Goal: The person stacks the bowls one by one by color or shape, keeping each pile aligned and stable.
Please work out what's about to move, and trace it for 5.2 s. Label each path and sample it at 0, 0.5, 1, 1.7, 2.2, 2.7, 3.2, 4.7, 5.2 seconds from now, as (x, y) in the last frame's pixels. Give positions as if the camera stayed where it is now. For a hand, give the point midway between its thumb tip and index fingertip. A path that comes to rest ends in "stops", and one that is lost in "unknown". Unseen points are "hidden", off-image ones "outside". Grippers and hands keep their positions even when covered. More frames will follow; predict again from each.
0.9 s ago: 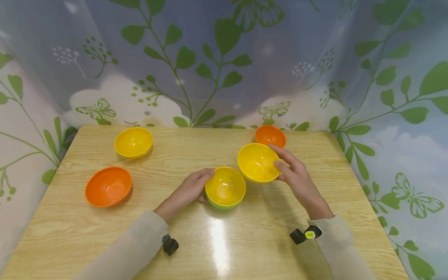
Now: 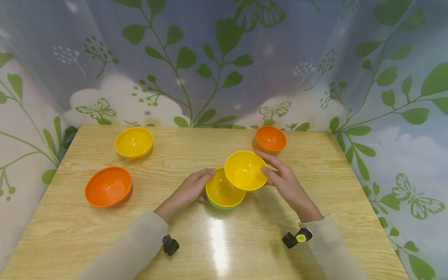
yellow bowl: (246, 170) (243, 173) (240, 175) (237, 176) (235, 178) (233, 180) (230, 182) (226, 185) (226, 185)
right hand: (257, 158) (254, 161) (250, 161) (247, 162) (245, 163) (242, 166) (240, 169) (237, 173) (237, 172)

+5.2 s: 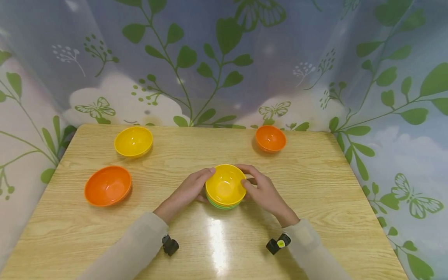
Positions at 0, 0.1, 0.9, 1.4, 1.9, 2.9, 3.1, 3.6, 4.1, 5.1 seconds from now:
yellow bowl: (226, 184) (226, 184) (226, 184) (224, 183) (219, 183) stops
left hand: (217, 168) (217, 168) (216, 168) (213, 165) (208, 165) (194, 158) (188, 155) (173, 150) (160, 144) (134, 138)

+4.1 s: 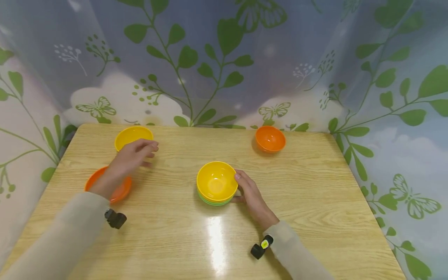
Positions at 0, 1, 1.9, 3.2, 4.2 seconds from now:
left hand: (161, 144) (135, 138) (124, 139) (123, 140) (129, 137)

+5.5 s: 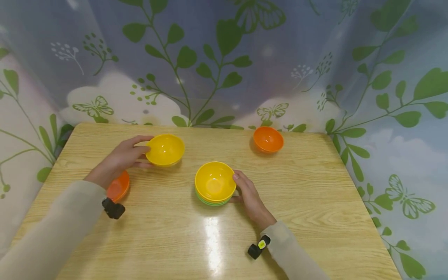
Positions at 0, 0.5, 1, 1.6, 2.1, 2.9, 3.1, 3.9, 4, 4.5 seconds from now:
yellow bowl: (165, 150) (173, 152) (180, 152) (190, 154) (197, 161) (208, 169) (209, 171) (214, 175) stops
left hand: (156, 142) (165, 142) (172, 141) (182, 143) (188, 148) (199, 155) (200, 157) (204, 162) stops

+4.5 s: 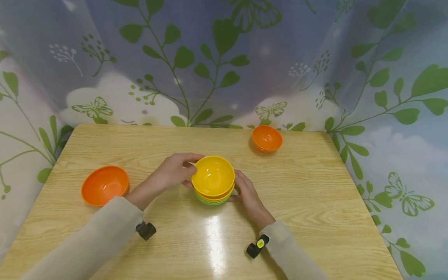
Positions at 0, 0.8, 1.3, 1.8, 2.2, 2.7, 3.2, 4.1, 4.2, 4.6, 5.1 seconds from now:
left hand: (202, 162) (203, 164) (203, 165) (203, 164) (192, 162) (175, 160) (158, 159) (134, 159) (132, 158) (126, 159) (117, 160)

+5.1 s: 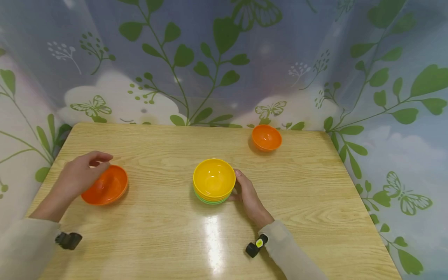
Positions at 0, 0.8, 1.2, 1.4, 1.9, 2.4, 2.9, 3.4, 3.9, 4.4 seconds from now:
orange bowl: (105, 185) (105, 185) (105, 185) (105, 185) (110, 185) (127, 183) (137, 176) (147, 172) (158, 167) (164, 163)
left hand: (116, 159) (109, 164) (107, 169) (107, 171) (109, 173) (125, 172) (134, 165) (145, 161) (154, 157) (160, 154)

